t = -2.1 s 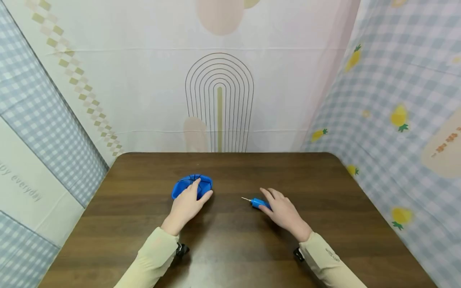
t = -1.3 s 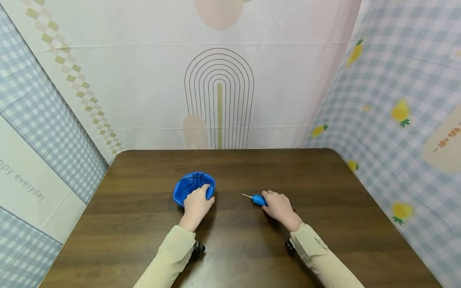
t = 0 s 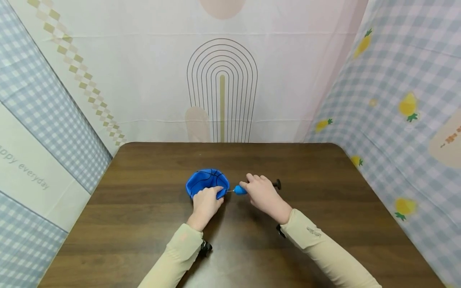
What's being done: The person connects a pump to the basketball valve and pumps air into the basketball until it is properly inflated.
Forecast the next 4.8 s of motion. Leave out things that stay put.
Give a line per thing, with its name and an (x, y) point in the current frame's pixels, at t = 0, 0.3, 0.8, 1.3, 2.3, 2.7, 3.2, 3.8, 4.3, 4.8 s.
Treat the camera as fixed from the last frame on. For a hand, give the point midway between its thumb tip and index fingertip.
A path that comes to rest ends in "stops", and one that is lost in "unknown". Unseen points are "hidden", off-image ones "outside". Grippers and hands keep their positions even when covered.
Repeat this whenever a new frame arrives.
deflated blue basketball: (207, 184) (208, 184) (209, 183) (210, 184) (207, 187) (205, 188) (204, 189) (202, 192) (203, 192) (207, 186)
blue and black hand pump: (249, 188) (247, 184) (246, 183) (244, 184) (240, 185) (235, 186) (233, 190) (232, 192) (233, 191) (240, 190)
left hand: (226, 192) (226, 192) (225, 195) (224, 196) (226, 194) (225, 194) (218, 200) (217, 202) (221, 202) (227, 197)
right hand: (247, 188) (246, 186) (244, 188) (244, 190) (236, 192) (230, 191) (227, 195) (226, 198) (228, 197) (235, 193)

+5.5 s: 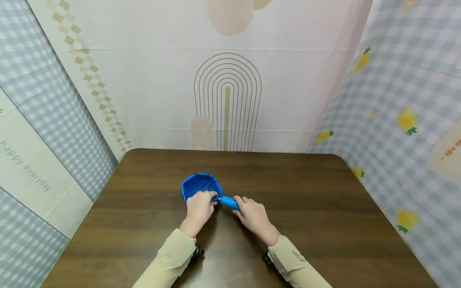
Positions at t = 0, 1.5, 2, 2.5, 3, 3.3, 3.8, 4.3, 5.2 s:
left hand: (219, 198) (229, 190) (227, 190) (229, 186) (226, 191) stops
right hand: (235, 205) (239, 201) (252, 213) (267, 216) (237, 209) (238, 223) (244, 224) (234, 220) (234, 221)

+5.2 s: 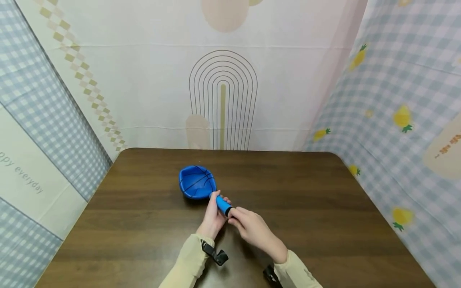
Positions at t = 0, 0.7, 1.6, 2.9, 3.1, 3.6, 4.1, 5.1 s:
right hand: (231, 221) (253, 217) (240, 217) (239, 216) (250, 222) (254, 220) (239, 217) (244, 218)

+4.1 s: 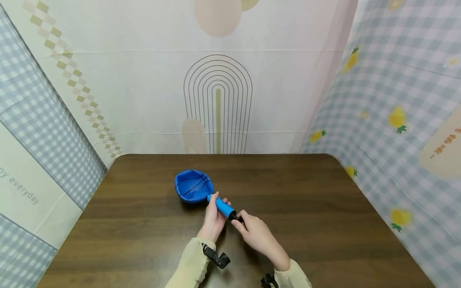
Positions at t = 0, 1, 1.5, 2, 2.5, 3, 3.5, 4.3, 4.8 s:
right hand: (237, 222) (242, 223) (237, 230) (253, 243) (237, 221) (240, 242) (242, 241) (235, 247) (242, 247)

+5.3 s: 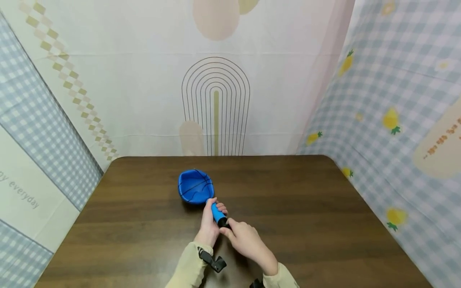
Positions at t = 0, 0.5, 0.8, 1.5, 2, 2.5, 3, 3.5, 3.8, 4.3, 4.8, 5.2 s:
right hand: (227, 231) (237, 250) (245, 258) (225, 232) (240, 250) (237, 236) (229, 236) (242, 252) (237, 244) (231, 234) (245, 253) (249, 254)

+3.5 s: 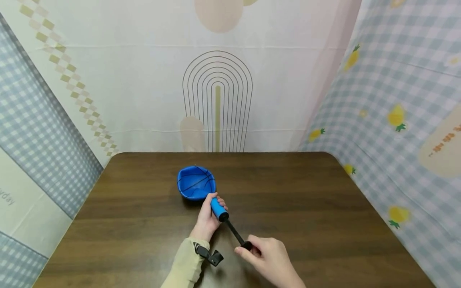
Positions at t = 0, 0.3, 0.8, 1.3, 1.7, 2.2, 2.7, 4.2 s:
right hand: (245, 251) (240, 243) (233, 232) (247, 252) (252, 253) (230, 231) (239, 263) (238, 255)

